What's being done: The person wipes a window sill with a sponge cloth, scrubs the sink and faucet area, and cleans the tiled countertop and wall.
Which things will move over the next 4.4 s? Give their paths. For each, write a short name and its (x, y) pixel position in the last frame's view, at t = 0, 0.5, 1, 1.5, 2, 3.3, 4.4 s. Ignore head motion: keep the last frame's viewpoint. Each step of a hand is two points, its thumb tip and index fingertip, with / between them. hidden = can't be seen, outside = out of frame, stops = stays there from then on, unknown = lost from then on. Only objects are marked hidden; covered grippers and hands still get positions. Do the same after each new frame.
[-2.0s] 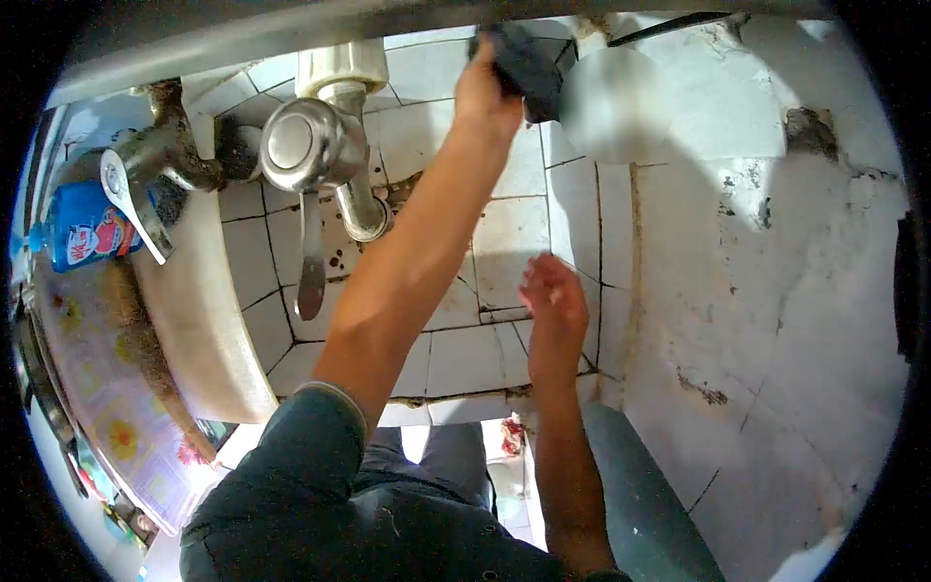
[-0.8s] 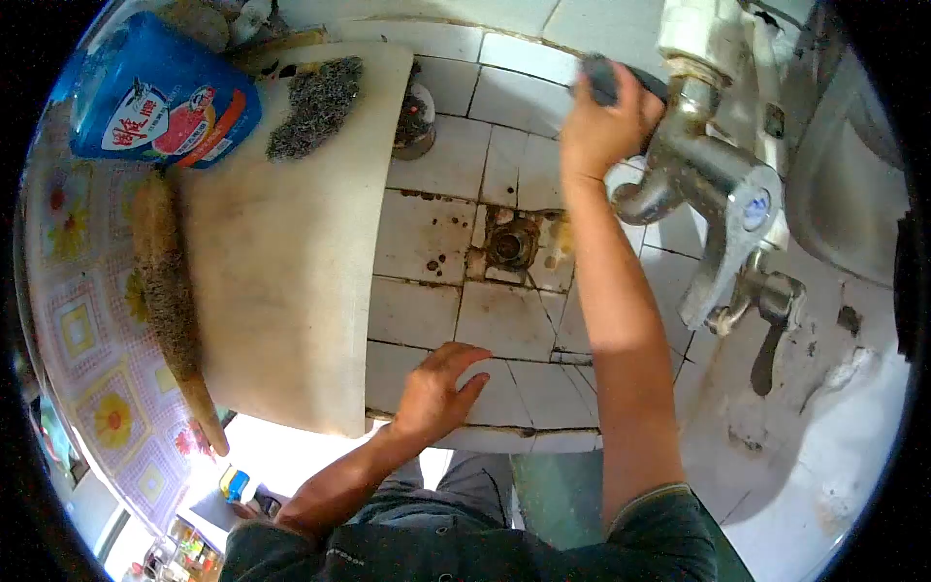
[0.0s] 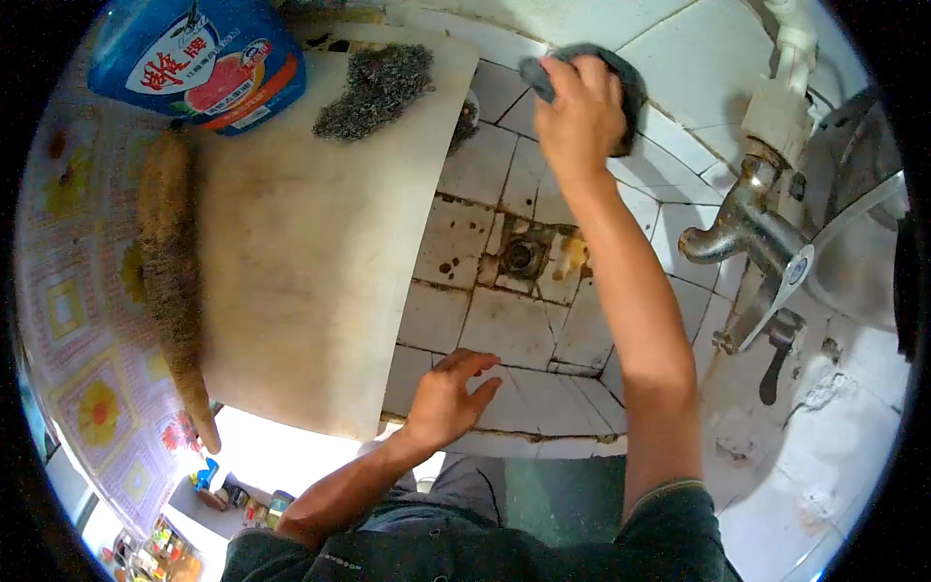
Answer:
dark gray cloth wrapped around a yellow sponge: (599, 87) (543, 53) (689, 183) (603, 172) (465, 434) (461, 418) (598, 429)
left hand: (495, 380)/(494, 357) (498, 380)/(496, 357) (495, 379)/(494, 358) (478, 358)/(474, 338) (445, 367)/(453, 346) (418, 386)/(428, 366) (479, 427)/(469, 404)
right hand: (544, 93)/(545, 63) (521, 71)/(521, 45) (689, 161)/(713, 162) (650, 191)/(665, 166) (457, 434)/(434, 417) (461, 446)/(444, 416) (584, 458)/(586, 428)

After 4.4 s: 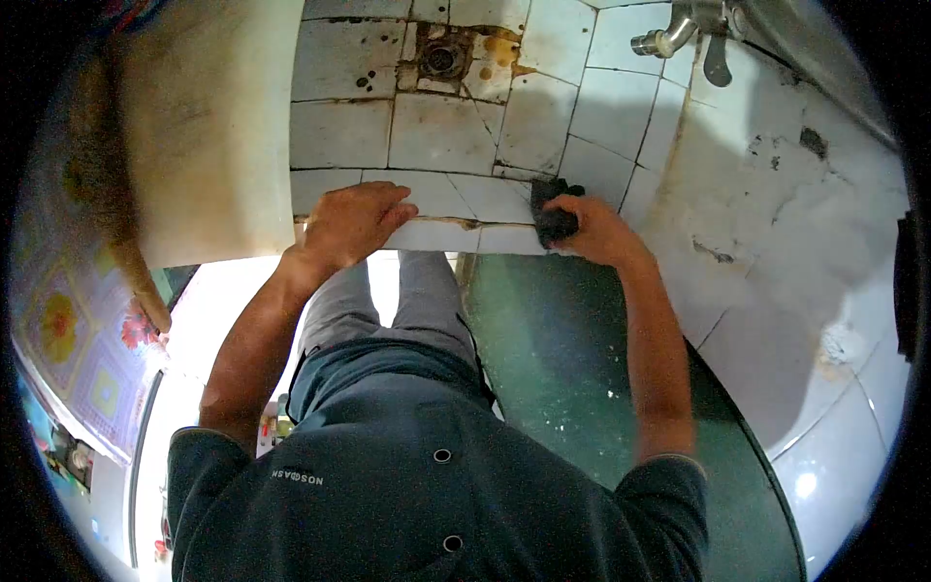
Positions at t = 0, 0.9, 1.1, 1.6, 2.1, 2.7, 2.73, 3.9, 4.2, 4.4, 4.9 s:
dark gray cloth wrapped around a yellow sponge: (554, 211) (511, 194) (376, 172) (352, 164) (574, 198) (610, 98) (599, 106) (611, 110) (635, 106) (646, 68) (641, 88)
left hand: (409, 205)/(400, 190) (398, 204)/(390, 189) (362, 165)/(357, 141) (347, 165)/(338, 137) (364, 159)/(359, 138) (438, 159)/(430, 124) (464, 152)/(450, 115) (616, 95)/(606, 79) (647, 79)/(634, 54) (661, 61)/(641, 32) (659, 64)/(641, 43)
right hand: (545, 246)/(541, 212) (503, 225)/(490, 201) (364, 216)/(358, 201) (340, 201)/(337, 200) (576, 218)/(582, 213) (623, 90)/(629, 85) (623, 91)/(622, 91) (592, 207)/(607, 189) (592, 207)/(595, 191) (591, 208)/(592, 193) (585, 208)/(586, 194)

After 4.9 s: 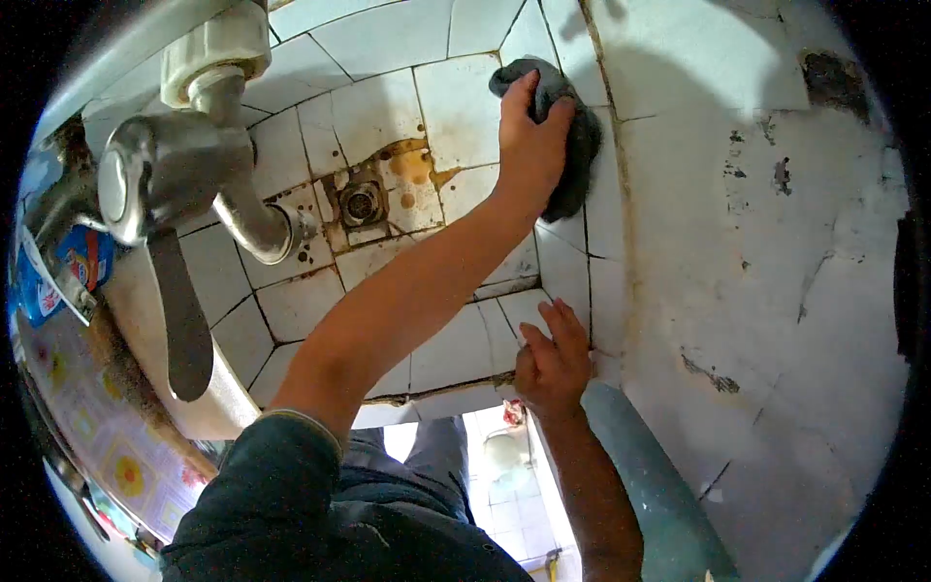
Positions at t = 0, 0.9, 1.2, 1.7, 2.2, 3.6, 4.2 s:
dark gray cloth wrapped around a yellow sponge: (561, 134) (564, 133) (561, 99) (559, 59) (530, 87) (572, 246) (558, 243)
left hand: (561, 87)/(536, 69) (560, 85)/(544, 75) (558, 59)/(538, 51) (563, 39)/(543, 12) (521, 52)/(512, 34) (568, 205)/(553, 186) (551, 200)/(541, 190)
right hand: (532, 340)/(528, 323) (524, 341)/(523, 324) (524, 343)/(523, 326) (524, 344)/(523, 324) (527, 342)/(524, 326) (522, 339)/(526, 331) (520, 341)/(527, 342)

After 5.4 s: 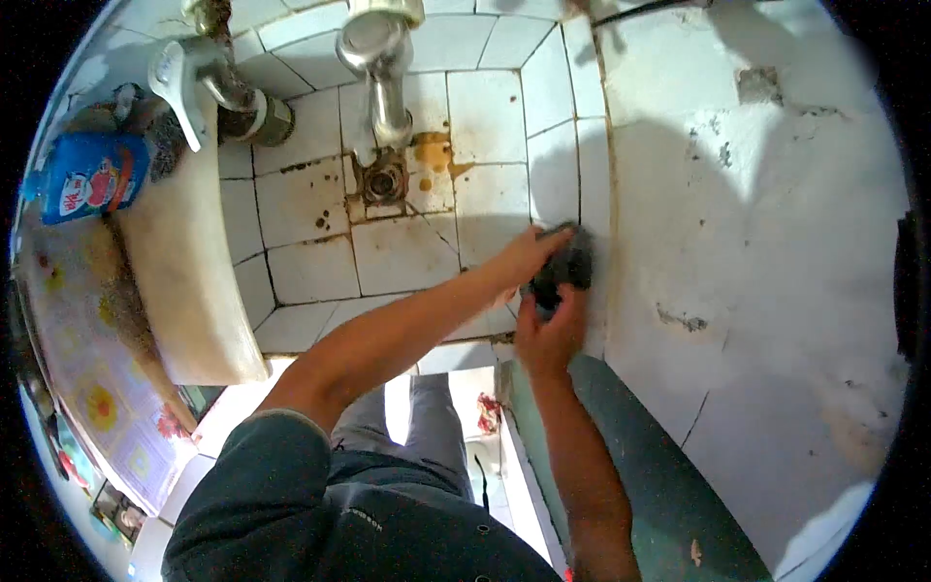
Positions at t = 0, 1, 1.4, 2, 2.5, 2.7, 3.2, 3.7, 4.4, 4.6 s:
dark gray cloth wrapped around a yellow sponge: (561, 265) (461, 294) (402, 312) (390, 302) (553, 243) (550, 147) (529, 212) (525, 167) (545, 215) (530, 111)
left hand: (562, 221)/(557, 231) (434, 263)/(442, 257) (320, 293)/(332, 270) (348, 306)/(351, 280) (358, 328)/(348, 298) (351, 325)/(339, 295) (348, 325)/(333, 295) stops
right hand: (528, 288)/(558, 268) (475, 322)/(489, 276) (506, 319)/(466, 276) (384, 299)/(401, 251) (533, 272)/(530, 255) (530, 166)/(526, 154) (534, 200)/(518, 185) (533, 179)/(515, 163) (544, 210)/(523, 185) (520, 127)/(508, 111)

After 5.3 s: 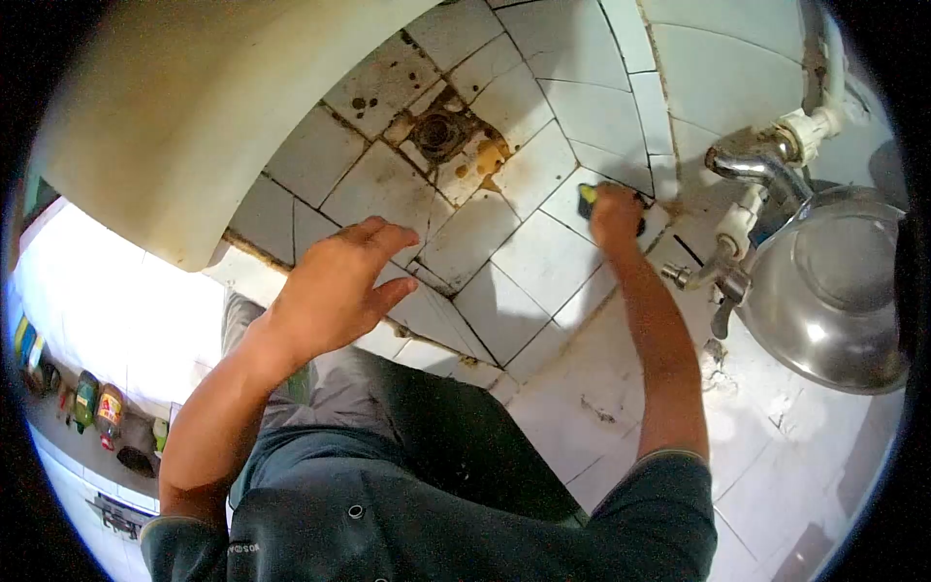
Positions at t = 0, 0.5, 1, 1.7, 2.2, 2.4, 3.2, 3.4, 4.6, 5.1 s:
dark gray cloth wrapped around a yellow sponge: (605, 208) (644, 193) (560, 75) (617, 84) (665, 41) (669, 54) (738, 5) (732, 78) (749, 18) (739, 39)
left hand: (404, 281)/(413, 237) (414, 273)/(418, 230) (422, 269)/(426, 229) (420, 265)/(421, 227) (420, 269)/(425, 229) (417, 270)/(424, 229) (420, 272)/(426, 235) (419, 276)/(425, 238) (420, 283)/(424, 251) (417, 284)/(424, 251)
right hand: (592, 204)/(594, 194) (646, 180)/(649, 181) (585, 90)/(578, 74) (642, 87)/(632, 66) (665, 35)/(703, 56) (674, 46)/(703, 67) (747, 7)/(779, 42) (731, 61)/(736, 61) (749, 9)/(783, 47) (739, 27)/(769, 54)

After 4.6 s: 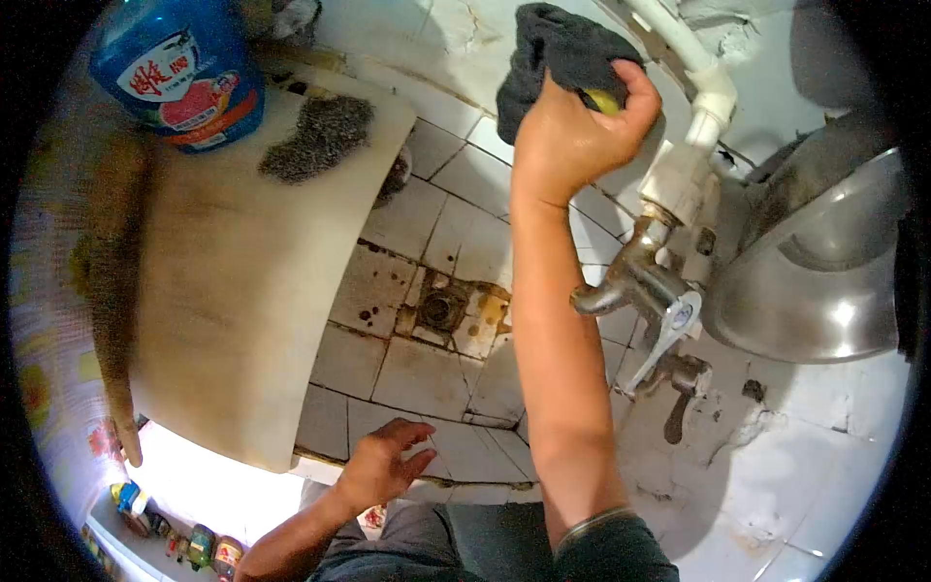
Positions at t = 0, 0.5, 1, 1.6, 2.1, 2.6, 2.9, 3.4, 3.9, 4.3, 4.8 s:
dark gray cloth wrapped around a yellow sponge: (564, 70) (576, 102) (616, 114) (604, 108) (533, 174) (591, 232) (447, 119) (505, 168) (538, 200) (550, 224) (455, 181)
right hand: (558, 57)/(616, 61) (567, 88)/(613, 84) (643, 89)/(634, 89) (600, 107)/(627, 114) (539, 158)/(574, 137) (591, 241)/(612, 222) (454, 133)/(458, 100) (601, 240)/(624, 225) (566, 202)/(578, 201) (561, 224)/(569, 217) (484, 184)/(477, 168)

